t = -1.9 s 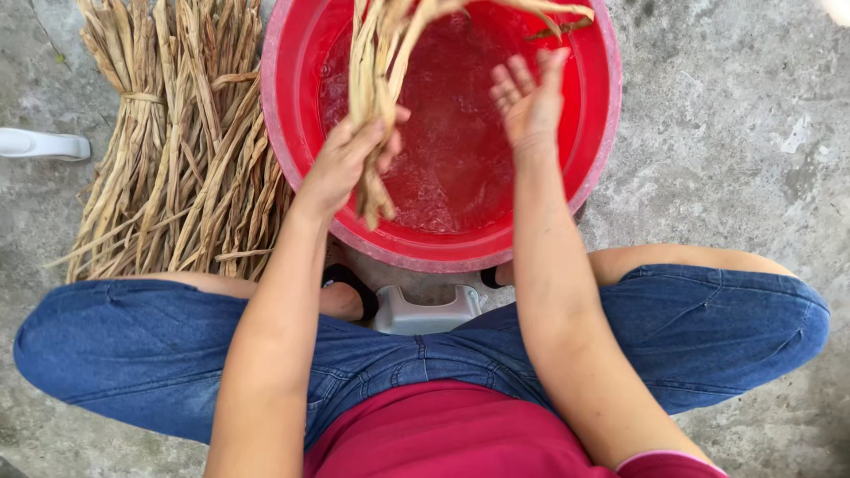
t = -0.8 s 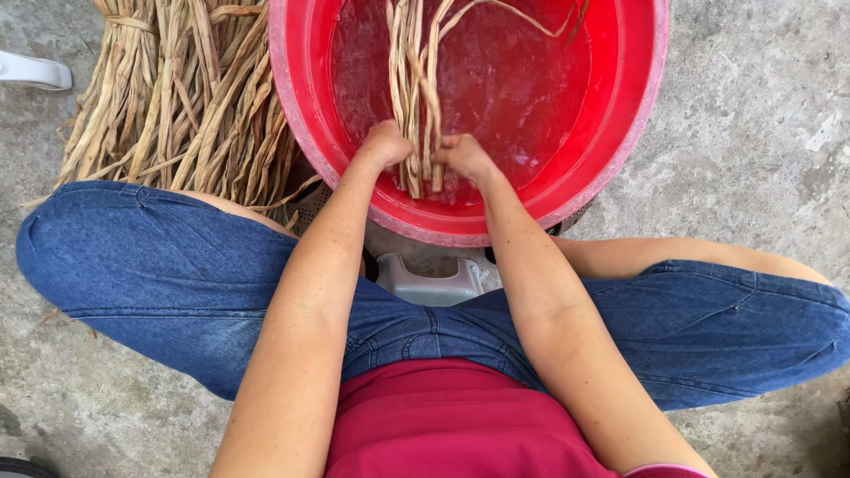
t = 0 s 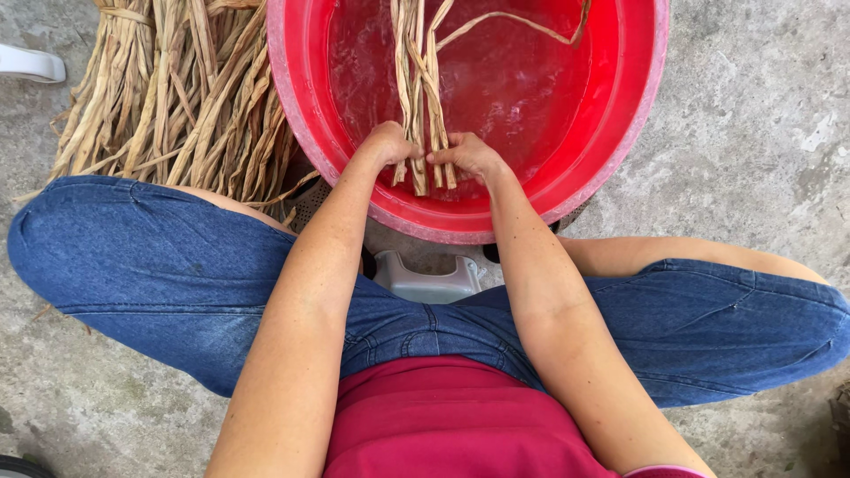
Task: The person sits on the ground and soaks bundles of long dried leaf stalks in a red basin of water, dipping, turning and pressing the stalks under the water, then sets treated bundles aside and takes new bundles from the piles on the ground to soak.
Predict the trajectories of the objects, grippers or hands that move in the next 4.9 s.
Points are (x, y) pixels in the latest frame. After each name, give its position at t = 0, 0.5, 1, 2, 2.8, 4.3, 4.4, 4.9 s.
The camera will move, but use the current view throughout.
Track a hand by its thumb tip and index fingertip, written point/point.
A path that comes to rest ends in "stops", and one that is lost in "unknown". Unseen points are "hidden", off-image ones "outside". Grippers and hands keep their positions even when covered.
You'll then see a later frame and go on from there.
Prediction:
bunch of dried leaf stalks: (420, 73) (416, 72) (411, 80) (485, 36) (486, 96) (486, 42) (475, 44) (462, 68)
left hand: (428, 156)/(413, 147) (412, 147)/(404, 141) (425, 159)/(416, 153) (477, 149)/(469, 179) (436, 194)/(444, 189) (454, 156)/(448, 149) (460, 153)/(451, 143) (467, 140)/(441, 139)
right hand: (418, 159)/(417, 145) (420, 158)/(416, 150) (420, 183)/(420, 179) (453, 128)/(473, 111) (516, 95)/(477, 112) (491, 127)/(501, 117) (459, 147)/(453, 142) (461, 140)/(450, 152)

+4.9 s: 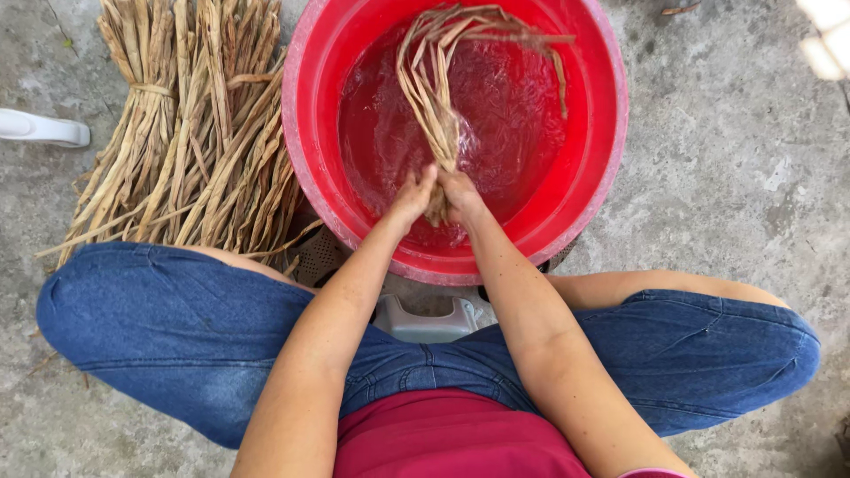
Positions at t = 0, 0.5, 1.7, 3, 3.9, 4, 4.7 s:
bunch of dried leaf stalks: (428, 96) (421, 110) (481, 179) (423, 132) (420, 93) (440, 86) (427, 123)
left hand: (435, 161)/(412, 164) (445, 193)/(444, 219) (373, 242)/(390, 241) (418, 227)/(413, 249) (432, 215)/(431, 199) (432, 209)/(431, 186) (422, 166)/(420, 167)
right hand: (430, 161)/(420, 173) (420, 157)/(415, 166) (598, 101)/(573, 111) (391, 160)/(392, 157) (412, 165)/(413, 162) (446, 154)/(446, 154) (394, 218)/(398, 219)

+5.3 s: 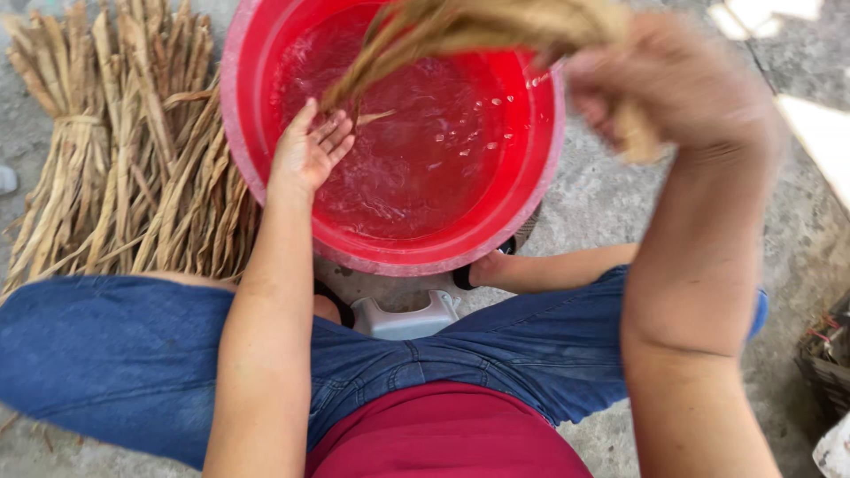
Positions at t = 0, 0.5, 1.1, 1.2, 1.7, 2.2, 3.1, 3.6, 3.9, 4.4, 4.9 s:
bunch of dried leaf stalks: (458, 24) outside (632, 110) (612, 108) stops
bunch of dried leaf stalks: hidden hidden hidden hidden hidden (186, 184) (28, 110) (298, 175) (265, 111) (433, 50) (399, 63)
left hand: (315, 104)/(327, 107) (338, 120)/(342, 116) (325, 116)/(328, 110) (277, 93)/(280, 80) (226, 163)/(174, 148) (216, 186)/(201, 180) (73, 108)/(56, 96) (309, 209)/(297, 184) (188, 198)/(182, 193) (117, 137)/(76, 101) (402, 160)/(393, 147)
right hand: (576, 75)/(561, 81) (841, 47)/(824, 47) (589, 247)/(586, 244) (610, 206)/(607, 198) (626, 56)/(615, 9) (565, 123)/(550, 94) (543, 125)/(525, 79) (314, 194)/(260, 117) (397, 62)/(401, 51) (454, 72)/(481, 50) (409, 140)/(412, 137)

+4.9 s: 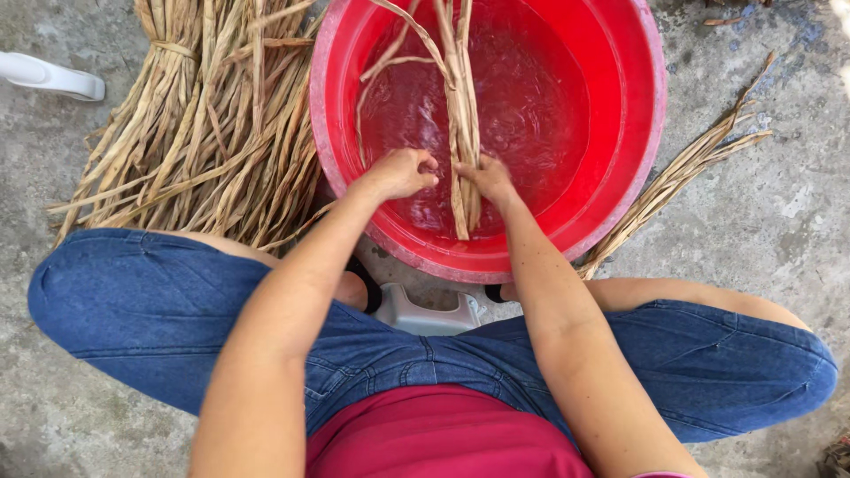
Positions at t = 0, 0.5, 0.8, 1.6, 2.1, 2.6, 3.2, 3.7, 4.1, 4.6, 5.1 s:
bunch of dried leaf stalks: (458, 86) (450, 96) (446, 98) (440, 107) (468, 90) (505, 163) (431, 109) (441, 159) (413, 92) (426, 178) (401, 102)
left hand: (436, 184)/(431, 167) (482, 204)/(466, 188) (451, 169)/(445, 166) (463, 205)/(451, 200) (467, 181)/(464, 180) (445, 238)/(433, 254) (369, 166)/(379, 189) (327, 197)/(335, 214) (371, 165)/(373, 187) (321, 219)/(335, 226) (367, 169)/(366, 190)
right hand: (449, 163)/(454, 159) (470, 163)/(460, 171) (476, 165)/(464, 168) (463, 190)/(465, 191) (473, 161)/(470, 150) (499, 139)/(497, 130) (381, 118)/(370, 131) (543, 126)/(532, 125) (371, 113)/(356, 123) (545, 119)/(532, 118) (357, 124)/(348, 133)

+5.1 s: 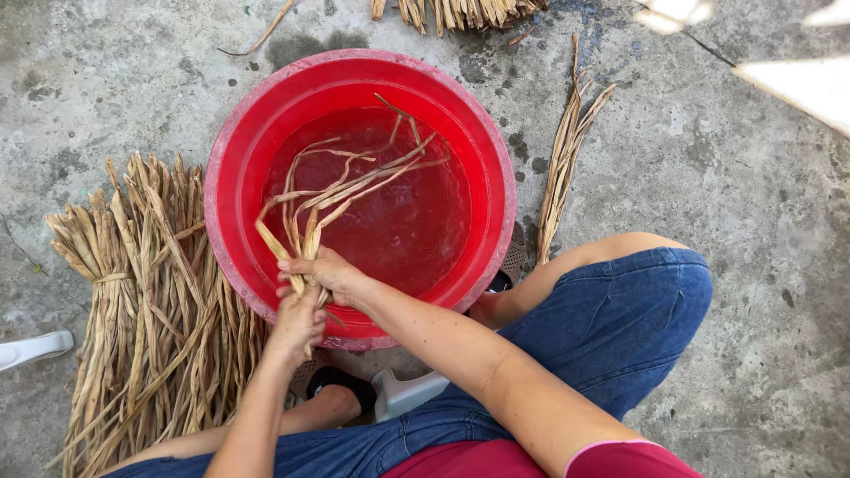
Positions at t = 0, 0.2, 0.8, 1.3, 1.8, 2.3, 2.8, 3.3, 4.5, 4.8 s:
bunch of dried leaf stalks: (316, 212) (352, 221) (304, 206) (375, 268) (337, 197) (395, 201) (340, 197) (348, 189) (379, 191) (401, 244)
left hand: (314, 281)/(324, 299) (357, 303)/(363, 328) (289, 268)/(309, 296) (309, 352)/(318, 365) (347, 275)/(354, 298) (347, 290)/(360, 306) (354, 264)/(352, 262) (375, 263)/(368, 253) (402, 270)/(402, 277) (326, 320)/(341, 325)
right hand: (288, 249)/(287, 260) (347, 226)/(340, 233) (268, 262)/(275, 264) (443, 160)/(433, 168) (316, 235)/(316, 242) (459, 124)/(434, 132) (386, 233)/(391, 226) (371, 231)/(373, 239) (389, 213)/(387, 217) (467, 145)/(449, 152)

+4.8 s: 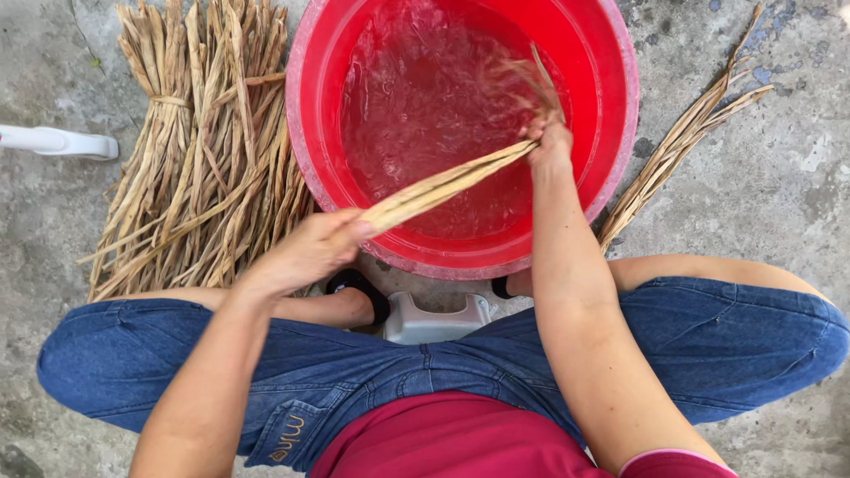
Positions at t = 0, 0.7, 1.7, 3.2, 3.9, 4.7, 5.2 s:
bunch of dried leaf stalks: (458, 177) (478, 185) (466, 82) (732, 173) (626, 188) (614, 158) (614, 158)
left hand: (367, 225)/(378, 234) (414, 243)/(412, 251) (431, 178)/(410, 172) (333, 125)/(340, 123) (305, 137)/(315, 133) (201, 116)/(186, 108) (296, 171)/(249, 151)
right hand: (563, 97)/(539, 98) (518, 106)/(514, 104) (442, 162)/(437, 163) (726, 159)/(710, 172) (575, 235)/(582, 229) (690, 41)/outside (568, 134)/(560, 87)

